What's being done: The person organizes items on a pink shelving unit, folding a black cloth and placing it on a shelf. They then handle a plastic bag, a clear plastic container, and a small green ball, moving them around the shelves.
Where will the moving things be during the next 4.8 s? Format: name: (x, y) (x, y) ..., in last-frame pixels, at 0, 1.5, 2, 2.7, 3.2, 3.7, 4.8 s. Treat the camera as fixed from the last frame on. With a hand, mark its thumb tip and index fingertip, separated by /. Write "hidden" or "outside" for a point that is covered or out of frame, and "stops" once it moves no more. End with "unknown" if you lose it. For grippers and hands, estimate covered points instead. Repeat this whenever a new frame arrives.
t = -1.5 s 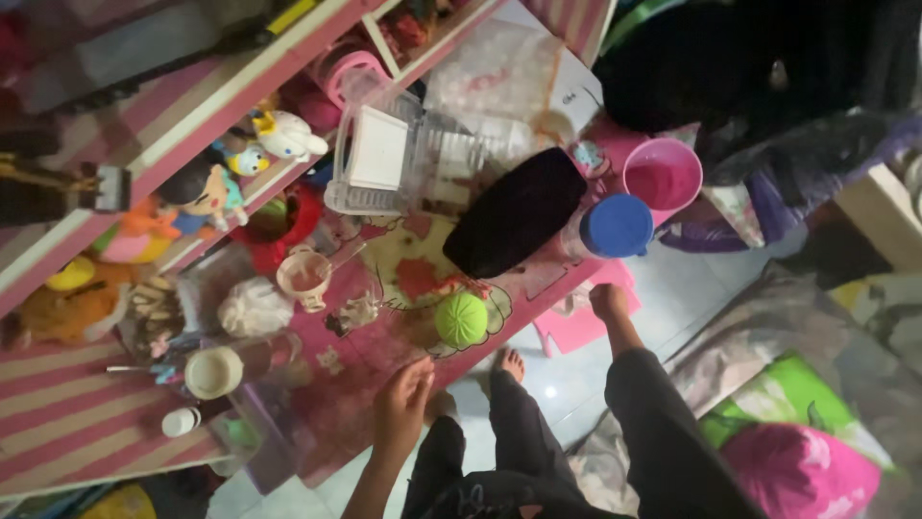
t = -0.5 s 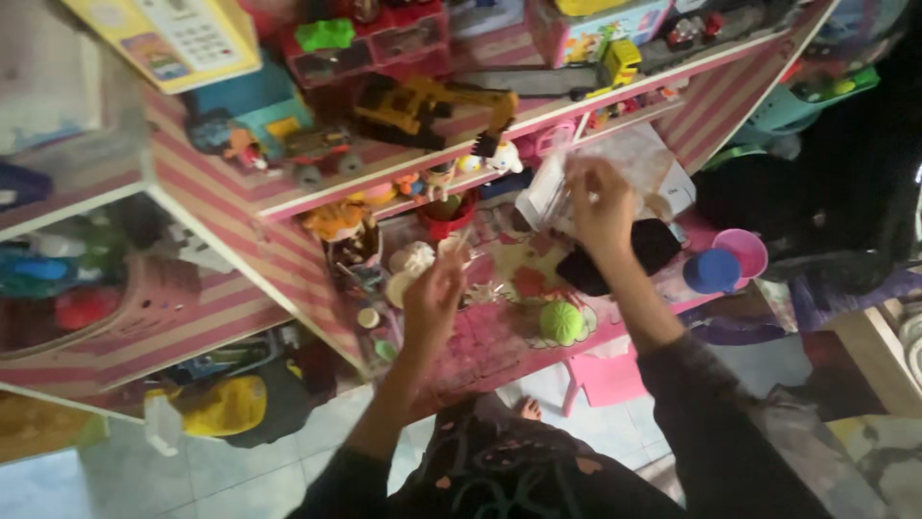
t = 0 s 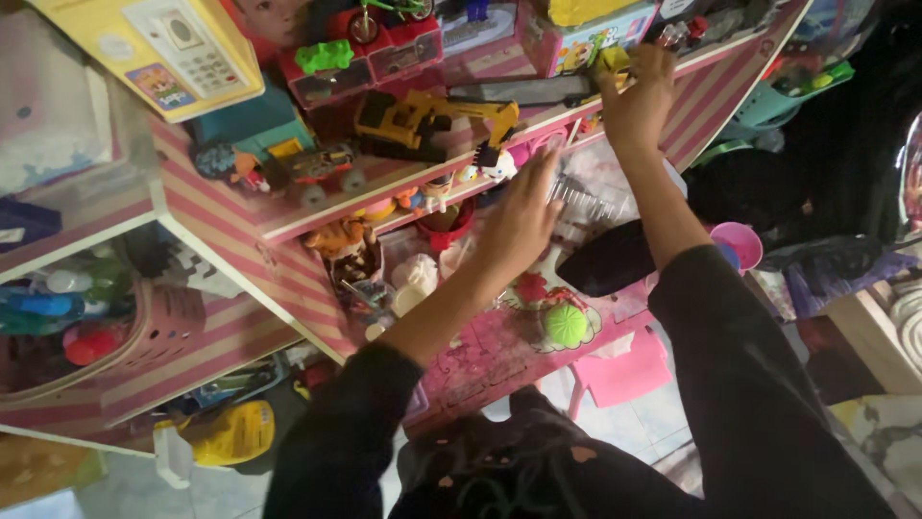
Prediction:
yellow toy excavator: (421, 124) (421, 124) (404, 146) (388, 139) (381, 144) (397, 136) (370, 152)
left hand: (552, 197)/(545, 145) (444, 194)/(435, 196) (341, 195)/(313, 149) (383, 194)/(368, 153) (372, 193)/(353, 149) (388, 179)/(363, 132) (332, 402)/(315, 409)
right hand: (605, 76)/(630, 54) (527, 133)/(525, 97) (477, 95)/(464, 89) (432, 78)/(419, 70) (440, 74)/(417, 66) (485, 65)/(487, 69) (349, 410)/(337, 404)

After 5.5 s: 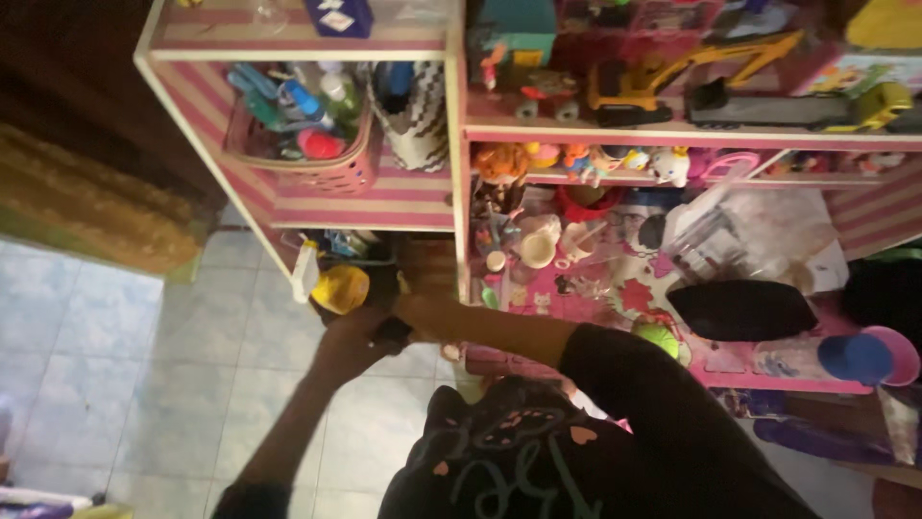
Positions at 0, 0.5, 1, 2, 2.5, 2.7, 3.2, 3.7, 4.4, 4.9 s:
yellow toy excavator: (655, 81) (655, 81) (655, 81) (668, 66) (667, 63) (671, 61) (682, 96) stops
small red and black toy: (392, 332) (635, 155) outside hidden hidden hidden (741, 81) stops
black cloth pouch: (740, 310) (740, 310) (740, 310) (740, 310) (740, 310) (740, 310) (740, 310) (740, 310) (831, 331) (917, 320)
clear plastic case with panda label: (720, 238) (720, 238) (720, 238) (720, 238) (720, 238) (720, 238) (720, 238) (785, 264) (802, 274) (778, 274)
left hand: (400, 343)/(395, 326) (611, 180)/(616, 122) (688, 69)/(689, 5) (640, 94)/(649, 57) (647, 94)/(660, 51) (659, 95)/(668, 50) (777, 233)/(801, 207) (738, 254)/(739, 231) (778, 292)/(773, 278) (748, 277)/(735, 273)
right hand: (406, 338)/(399, 318) (637, 193)/(641, 128) outside (733, 38)/(711, 2) (709, 52)/(707, 23) (709, 41)/(717, 19) outside (750, 349)/(742, 363) (741, 331)/(748, 348) (802, 333)/(804, 342)

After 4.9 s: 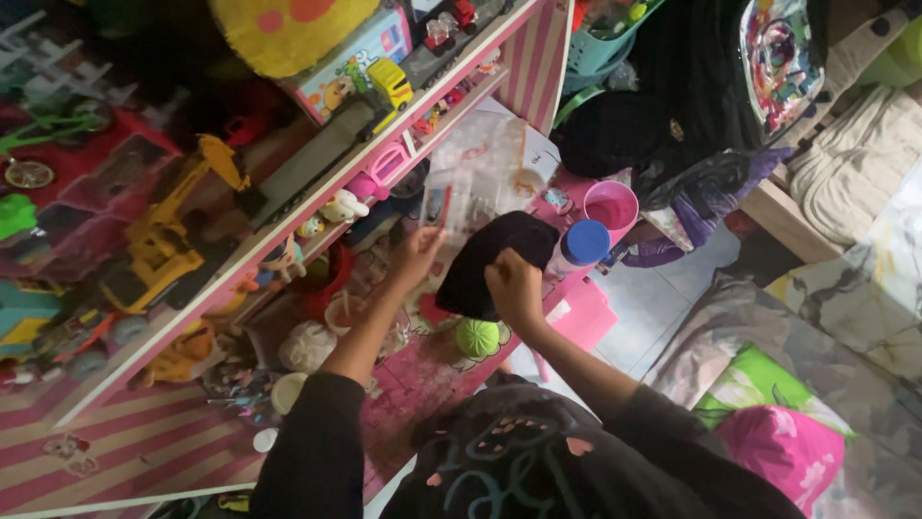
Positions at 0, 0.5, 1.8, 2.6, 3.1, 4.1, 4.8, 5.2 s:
black cloth pouch: (490, 262) (428, 333) (357, 481) stops
clear plastic case with panda label: (458, 209) (452, 230) (411, 276) (312, 419) (315, 414) (237, 509) outside outside
left hand: (442, 235)/(438, 232) (404, 298)/(409, 292) (358, 360)/(359, 347) (267, 500)/(267, 468) (268, 499)/(266, 465) outside outside outside
right hand: (493, 266)/(500, 271) (433, 357)/(444, 353) (436, 250)/(437, 251) (274, 332)/(282, 363) (285, 333)/(286, 357) (287, 443)/(275, 467) (252, 489)/(258, 511) (316, 323)/(321, 320)

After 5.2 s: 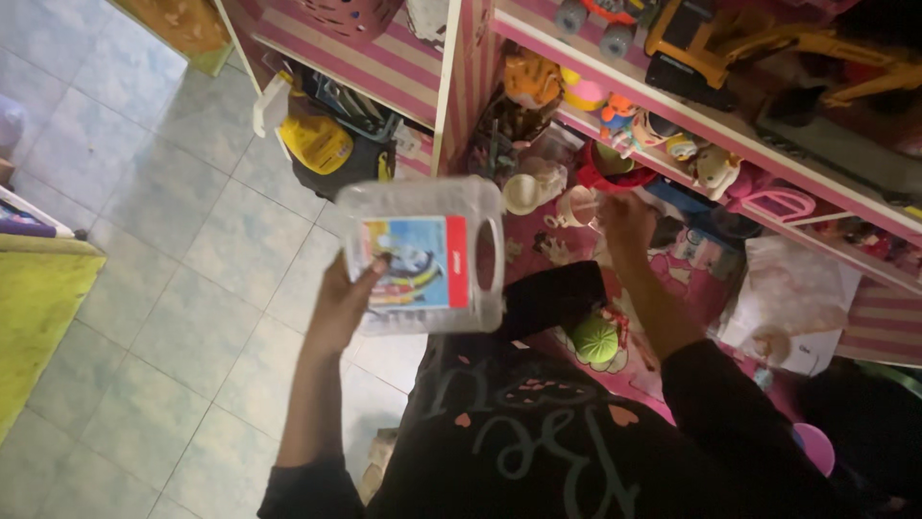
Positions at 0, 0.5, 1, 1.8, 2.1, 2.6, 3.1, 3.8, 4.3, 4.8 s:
clear plastic case with panda label: (422, 257) (359, 265) (342, 269) (398, 258) (421, 250) (351, 223) (326, 204) (294, 182) (296, 184) (316, 202)
crumpled white plastic bag: (545, 176) (537, 176) (541, 167) (557, 154) stops
pale pink cup with straw: (578, 208) (578, 208) (578, 208) (578, 208) (578, 208) (579, 204) (584, 227) (482, 259) (488, 247) (488, 247)
small white and black toy figure: (555, 251) (555, 251) (555, 251) (555, 251) (555, 251) (555, 251) (555, 251) (555, 251) (555, 251) (610, 200)
left hand: (381, 263)/(377, 246) (321, 278)/(323, 265) (303, 285)/(307, 271) (360, 264)/(363, 250) (382, 250)/(385, 233) (310, 231)/(314, 219) (275, 212)/(287, 201) (238, 183)/(265, 183) (246, 188)/(270, 185) (269, 203)/(285, 200)
right hand: (602, 198)/(602, 201) (544, 202)/(542, 167) (562, 173)/(551, 151) (527, 243)/(536, 216) (580, 243)/(590, 236) (569, 219)/(573, 215) (567, 248)/(595, 245) (477, 287)/(476, 270) (590, 248)/(602, 237) (597, 203)/(606, 198)

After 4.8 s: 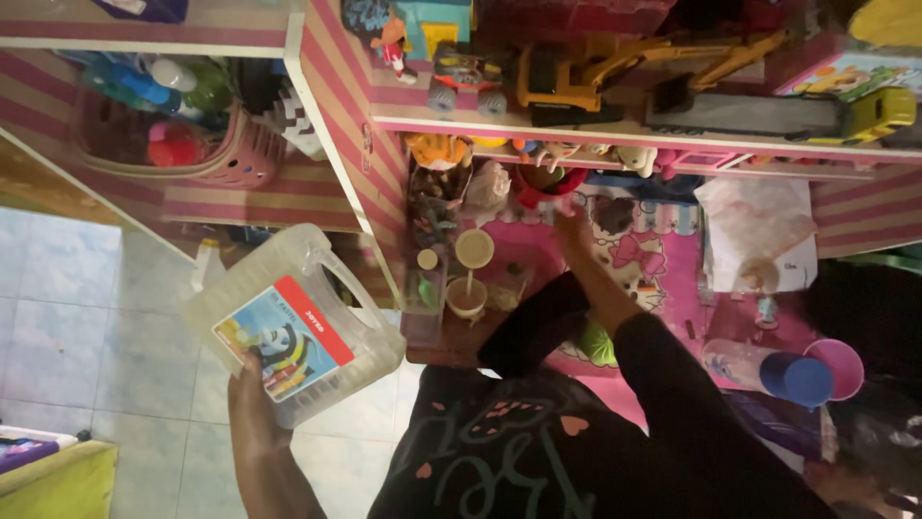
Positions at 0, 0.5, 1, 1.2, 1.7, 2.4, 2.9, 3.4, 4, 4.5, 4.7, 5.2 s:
black cloth pouch: (533, 326) (533, 326) (533, 326) (533, 326) (533, 326) (533, 326) (533, 326) (564, 325) (563, 316) (554, 321) (551, 313) (561, 318)
clear plastic case with panda label: (294, 326) (298, 350) (316, 341) (331, 335) (350, 335) (573, 263) (599, 264) (730, 274) (761, 226) (747, 213) (749, 207) (748, 199)
left hand: (250, 349)/(264, 336) (259, 376)/(266, 365) (282, 363)/(288, 350) (296, 355)/(305, 343) (320, 350)/(322, 340) (550, 268)/(545, 261) (580, 261)/(582, 258) (579, 291)/(564, 274) (565, 331)/(539, 288) (539, 326)/(521, 294) (526, 322)/(518, 302) (532, 330)/(521, 301)
right hand: (548, 210)/(555, 201) (547, 165)/(545, 160) (625, 195)/(645, 203) (616, 210)/(640, 208) (686, 218)/(713, 213) (740, 199)/(744, 210) (692, 217)/(692, 222) (771, 257)/(758, 256) (795, 213)/(774, 213) (754, 201)/(746, 204) (759, 205)/(769, 204) (614, 280)/(619, 273)

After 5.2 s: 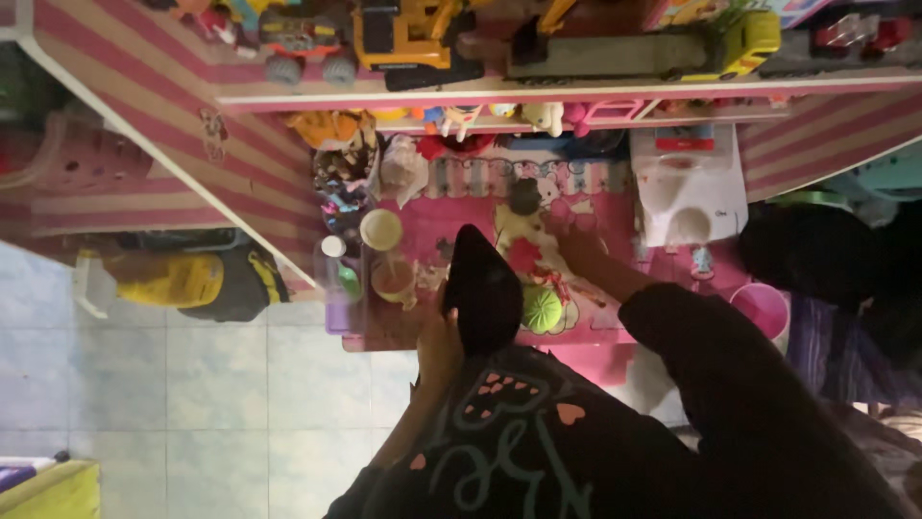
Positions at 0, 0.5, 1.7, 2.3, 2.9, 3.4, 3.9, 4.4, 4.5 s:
black cloth pouch: (483, 291) (471, 299) (467, 299) (477, 293) (454, 275) (457, 268) (457, 266) (447, 236) (447, 236)
small red toy piece: (523, 255) (523, 255) (523, 255) (523, 255) (523, 255) (523, 255) (513, 249) (472, 257) (457, 255)
left hand: (454, 307)/(441, 278) (441, 320)/(429, 295) (439, 324)/(428, 301) (450, 321)/(436, 300) (432, 298)/(415, 276) (438, 279)/(423, 261) (450, 276)/(414, 251) (474, 260)/(469, 242) (452, 262)/(449, 247)
right hand: (553, 242)/(559, 234) (561, 231)/(567, 229) (575, 117)/(570, 127) (569, 122)/(573, 125) (551, 139)/(564, 147) (535, 237)/(543, 230) (519, 265)/(533, 253) (523, 210)/(520, 217) (532, 195)/(530, 200)

